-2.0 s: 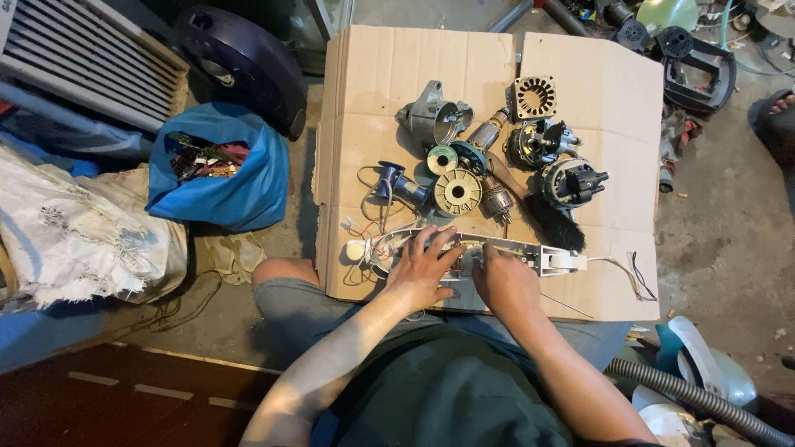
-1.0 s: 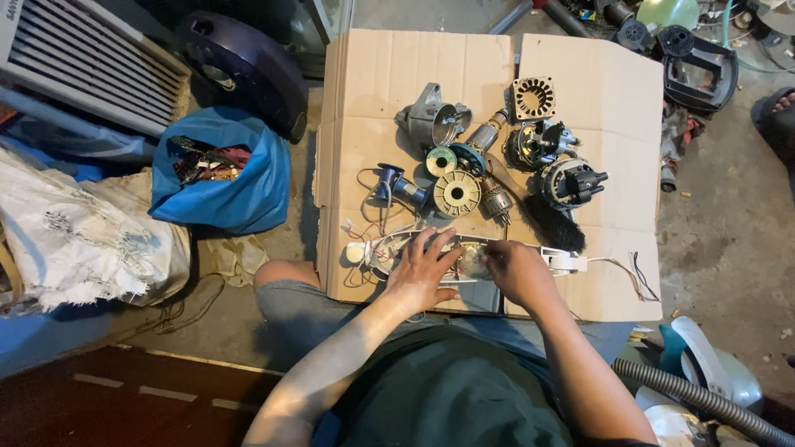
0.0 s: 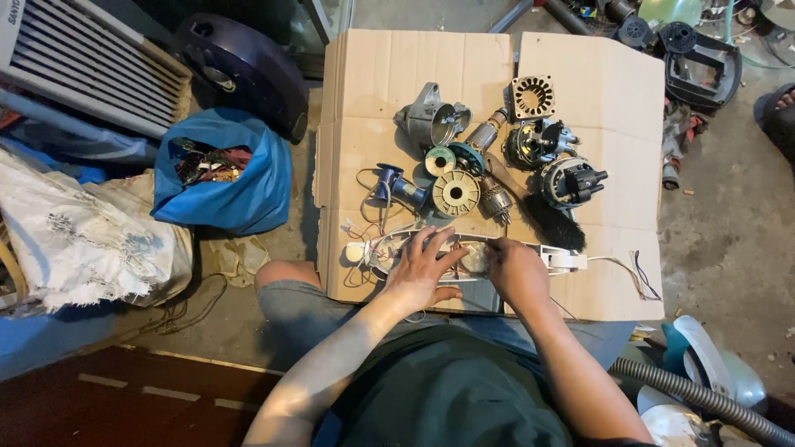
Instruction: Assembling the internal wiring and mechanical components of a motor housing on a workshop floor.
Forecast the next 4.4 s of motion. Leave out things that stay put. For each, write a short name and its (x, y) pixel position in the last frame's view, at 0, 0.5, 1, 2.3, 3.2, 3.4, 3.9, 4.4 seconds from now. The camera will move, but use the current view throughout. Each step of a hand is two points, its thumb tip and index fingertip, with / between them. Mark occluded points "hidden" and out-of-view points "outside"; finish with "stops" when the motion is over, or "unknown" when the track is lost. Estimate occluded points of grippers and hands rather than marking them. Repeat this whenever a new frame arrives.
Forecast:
left hand: (461, 295)/(466, 249) (460, 296)/(465, 249) (463, 297)/(461, 245) (467, 293)/(462, 247) (462, 285)/(459, 245) (463, 285)/(459, 247) (462, 285)/(464, 249) (479, 284)/(460, 246)
right hand: (492, 256)/(489, 250) (484, 271)/(487, 249) (493, 267)/(489, 250) (495, 266)/(490, 251) stops

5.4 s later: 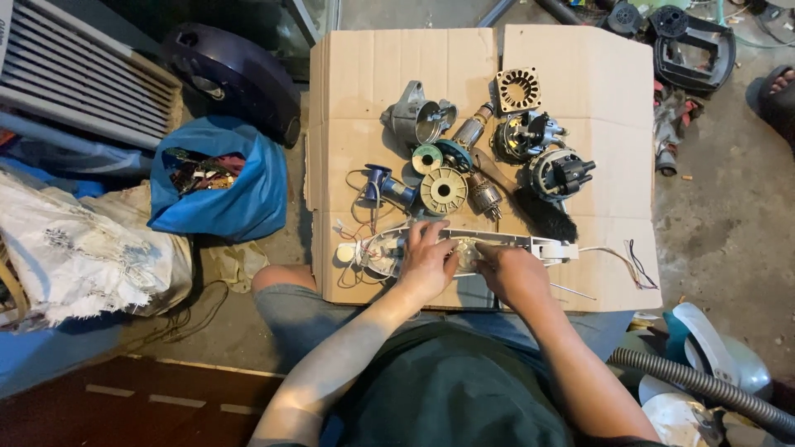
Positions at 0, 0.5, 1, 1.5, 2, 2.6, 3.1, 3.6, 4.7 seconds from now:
dark-handled screwdriver: (554, 286) (552, 286) (560, 298) (568, 310) hidden hidden hidden hidden hidden
right hand: (483, 267)/(479, 256) (485, 263)/(479, 251) (491, 266)/(484, 253) (481, 260)/(480, 250) (484, 263)/(482, 259) (488, 264)/(484, 250) (492, 268)/(483, 251) (486, 264)/(480, 252) (476, 261)/(479, 233)

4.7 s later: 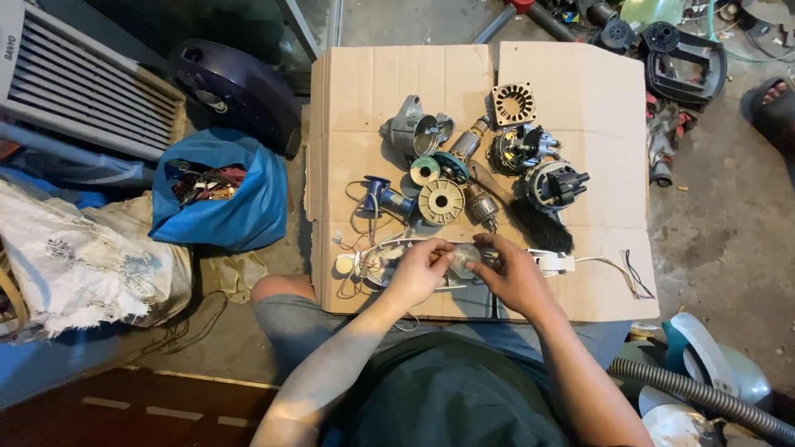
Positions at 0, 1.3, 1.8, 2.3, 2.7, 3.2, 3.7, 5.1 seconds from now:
dark-handled screwdriver: hidden hidden hidden hidden hidden hidden (551, 285) (575, 251)
left hand: (450, 256)/(454, 249) (445, 265)/(447, 258) (440, 266)/(445, 259) (438, 267)/(448, 260) (439, 266)/(452, 256) (446, 271)/(452, 263) (451, 264)/(460, 254) (462, 274)/(462, 263)
right hand: (471, 270)/(474, 243) (466, 285)/(469, 260) (468, 283)/(467, 262) (469, 276)/(470, 261) (468, 277)/(469, 262) (471, 276)/(470, 263) (491, 270)/(474, 265) (592, 229)/(545, 235)

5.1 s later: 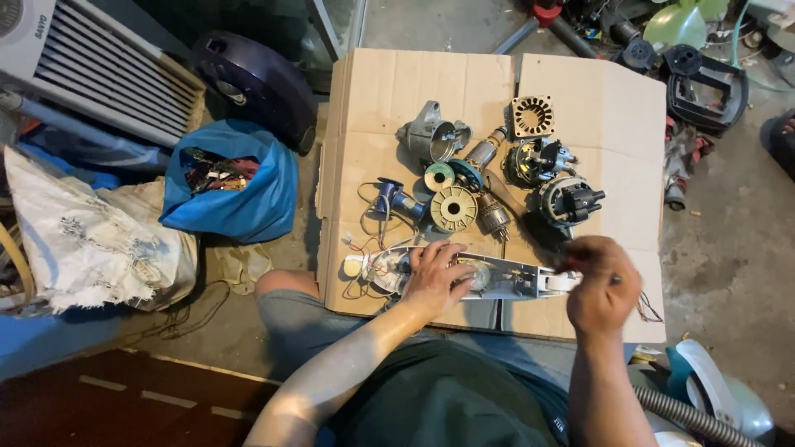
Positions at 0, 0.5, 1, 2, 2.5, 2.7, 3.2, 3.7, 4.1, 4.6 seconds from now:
dark-handled screwdriver: (594, 269) (563, 240) (553, 248) (525, 248) stops
left hand: (472, 283)/(473, 272) (473, 282)/(472, 272) (472, 283)/(469, 273) (473, 285)/(466, 275) (474, 285)/(461, 279) (473, 284)/(461, 275) (471, 280)/(461, 256) stops
right hand: (614, 249)/(563, 251) (557, 236)/(566, 234) (545, 240)/(549, 238) (513, 242)/(514, 242) stops

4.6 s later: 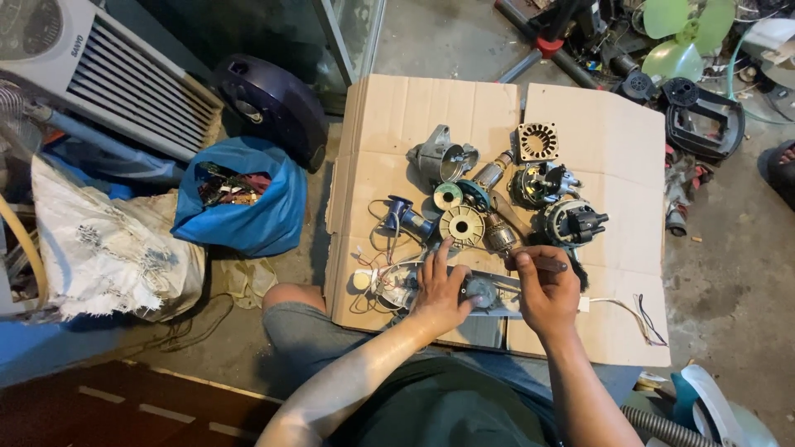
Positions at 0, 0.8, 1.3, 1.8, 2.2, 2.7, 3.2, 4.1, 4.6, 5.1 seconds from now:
dark-handled screwdriver: (535, 262) (537, 265) (542, 268) (546, 267) (544, 266) (543, 266) (544, 267) (545, 266) (540, 262) (555, 259)
left hand: (478, 298)/(466, 272) (478, 298)/(466, 273) (476, 299)/(465, 274) (476, 299)/(466, 267) (477, 299)/(466, 265) (474, 300)/(468, 265) (476, 299)/(465, 251) (476, 298)/(464, 246) (476, 300)/(467, 249) (480, 299)/(464, 257)
right hand: (521, 255)/(518, 256) (524, 258)/(522, 258) (532, 261)/(529, 261) (535, 261)/(532, 260) (533, 259)/(530, 259) (532, 258)/(530, 258) (534, 259)/(533, 259) (534, 259)/(533, 258) (527, 255)/(540, 253) (548, 253)/(554, 252)

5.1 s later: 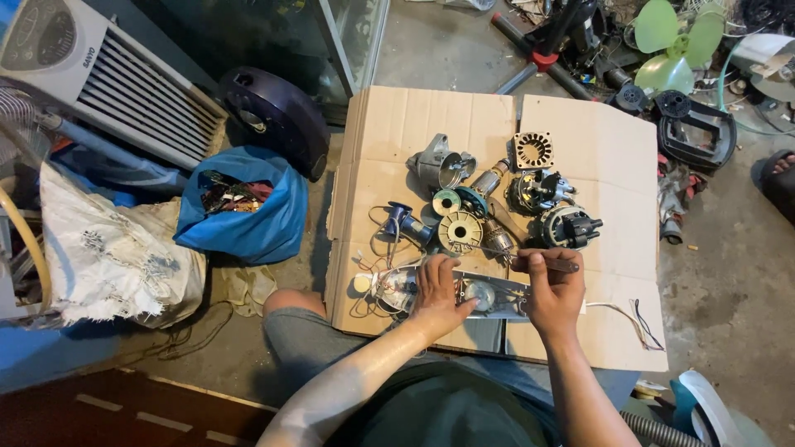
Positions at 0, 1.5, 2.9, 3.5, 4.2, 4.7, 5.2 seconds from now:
dark-handled screwdriver: (547, 262) (561, 293) (512, 286) (512, 292) (513, 299) (495, 295) (510, 307)
left hand: (475, 304)/(459, 262) (475, 296)/(472, 285) (480, 296)/(469, 286) (470, 318)/(474, 286) (469, 317)/(473, 288) (469, 318)/(471, 286) (452, 319)/(477, 293)
right hand: (539, 256)/(545, 255) (552, 288)/(559, 291) (518, 301)/(508, 288) (517, 303)/(508, 295) (495, 302)/(508, 302) (497, 306)/(476, 302) (512, 317)/(510, 302)

